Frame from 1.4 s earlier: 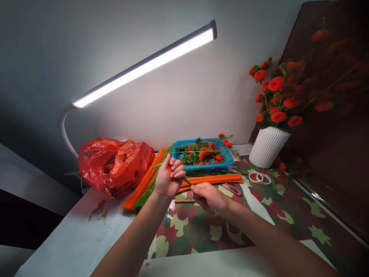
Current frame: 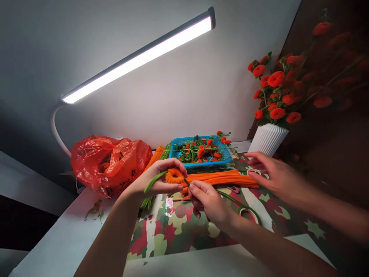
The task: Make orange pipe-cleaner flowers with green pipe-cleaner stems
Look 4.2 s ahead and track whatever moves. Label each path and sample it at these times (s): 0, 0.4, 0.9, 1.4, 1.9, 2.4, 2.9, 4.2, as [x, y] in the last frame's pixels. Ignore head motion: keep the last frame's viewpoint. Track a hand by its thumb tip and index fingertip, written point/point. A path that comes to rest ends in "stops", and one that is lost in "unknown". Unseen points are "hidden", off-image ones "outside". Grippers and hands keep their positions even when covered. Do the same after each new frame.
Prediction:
orange pipe-cleaner flower with green stem: [175, 177] [175, 176] [178, 173] [180, 175] [189, 164] [186, 164] [186, 167] [191, 168]
left hand: [185, 188]/[186, 174] [182, 181]/[182, 178] [189, 181]/[187, 171] [188, 181]/[187, 175] [196, 167]/[197, 167] [197, 166]/[192, 173] [188, 160]/[193, 161] [182, 160]/[184, 168]
right hand: [186, 186]/[191, 198] [186, 188]/[192, 201] [189, 182]/[191, 192] [190, 182]/[199, 192] [196, 170]/[196, 178] [195, 176]/[201, 183] [197, 174]/[204, 181] [197, 169]/[196, 179]

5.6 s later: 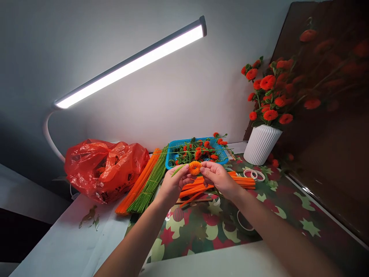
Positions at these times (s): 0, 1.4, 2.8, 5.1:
orange pipe-cleaner flower with green stem: [195, 168] [190, 165] [197, 166] [205, 161]
left hand: [190, 166]/[193, 167] [187, 163]/[186, 164] [195, 172]/[192, 172] unknown
right hand: [199, 167]/[198, 171] [197, 169]/[201, 164] [199, 167]/[200, 163] [208, 160]/[215, 158]

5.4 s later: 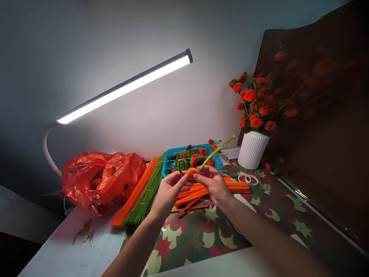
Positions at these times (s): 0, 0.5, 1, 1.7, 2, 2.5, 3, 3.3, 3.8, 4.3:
orange pipe-cleaner flower with green stem: [191, 173] [191, 175] [190, 174] [188, 182] [185, 187] [177, 221] [159, 216] [123, 208] [139, 200] [148, 202]
left hand: [190, 174]/[190, 174] [188, 176]/[187, 175] [185, 174]/[185, 173] [193, 190]/[189, 175] [189, 193]/[189, 182] [185, 227]/[185, 210] [167, 216]/[158, 212] [126, 203]/[121, 204] [143, 198]/[139, 197] [150, 200]/[147, 198]
right hand: [195, 174]/[199, 169] [197, 173]/[199, 172] [197, 172]/[200, 171] [204, 174]/[210, 174] [221, 175]/[225, 170] [214, 192]/[215, 186] [203, 202]/[202, 189] [215, 195]/[203, 179] [198, 187]/[190, 186] [197, 184]/[196, 185]

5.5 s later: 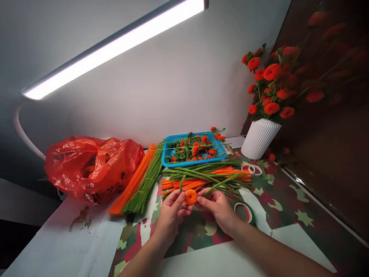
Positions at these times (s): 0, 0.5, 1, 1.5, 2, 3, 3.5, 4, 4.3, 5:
orange pipe-cleaner flower with green stem: [191, 197] [192, 198] [194, 200] [194, 199] [196, 201] [195, 200] [194, 199] [197, 201] [202, 209] [197, 200]
left hand: [187, 193]/[185, 193] [188, 195]/[187, 196] [192, 198]/[191, 199] [192, 198]/[189, 200] [194, 200]/[193, 201] unknown

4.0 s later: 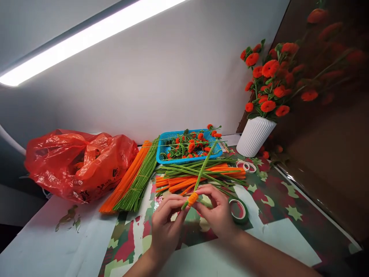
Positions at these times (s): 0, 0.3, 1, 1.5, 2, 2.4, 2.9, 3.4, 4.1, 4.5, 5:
orange pipe-cleaner flower with green stem: [193, 199] [197, 206] [193, 197] [189, 196] [187, 196] [193, 196] [193, 199] [192, 200] [193, 203] [192, 202] [188, 200]
left hand: [186, 207]/[188, 205] [184, 215]/[195, 211] [187, 199]/[187, 195] [182, 194]/[182, 193] [182, 194]/[181, 194] [189, 200]/[186, 203] [191, 200]/[192, 203] [189, 200]/[187, 205] [192, 204]/[187, 209] [180, 193]/[186, 194] [183, 195]/[183, 196]
right hand: [192, 202]/[195, 196] [197, 204]/[203, 200] [199, 195]/[198, 194] [195, 197]/[194, 194] [191, 204]/[192, 191] [198, 195]/[195, 193] [198, 191]/[194, 196] [196, 198]/[194, 201] [196, 205]/[197, 205] [201, 213]/[191, 207] [194, 202]/[195, 198]

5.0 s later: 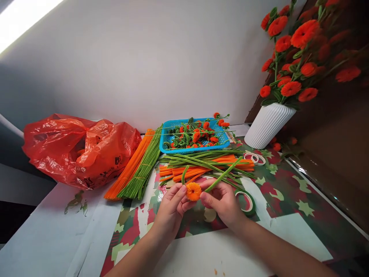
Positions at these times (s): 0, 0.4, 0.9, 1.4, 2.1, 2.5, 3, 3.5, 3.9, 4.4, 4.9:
orange pipe-cleaner flower with green stem: [193, 192] [195, 190] [199, 199] [197, 201] [188, 195] [195, 209] [191, 203] [194, 210] [192, 208] [192, 211] [189, 205]
left hand: [188, 186]/[188, 187] [190, 186]/[187, 186] [194, 195]/[199, 196] [194, 193]/[193, 188] [195, 193]/[198, 192] [199, 211]/[197, 215] [197, 197]/[192, 208] [197, 190]/[192, 204] [192, 186]/[191, 203] [199, 195]/[192, 211] [194, 186]/[191, 204]
right hand: [200, 194]/[200, 189] [202, 189]/[202, 186] [206, 194]/[207, 193] [205, 197]/[205, 195] [197, 202]/[197, 205] [198, 211]/[195, 194] [201, 203]/[197, 206] [200, 208]/[193, 212] [197, 210]/[187, 206] [194, 218]/[210, 218] [193, 211]/[194, 207]

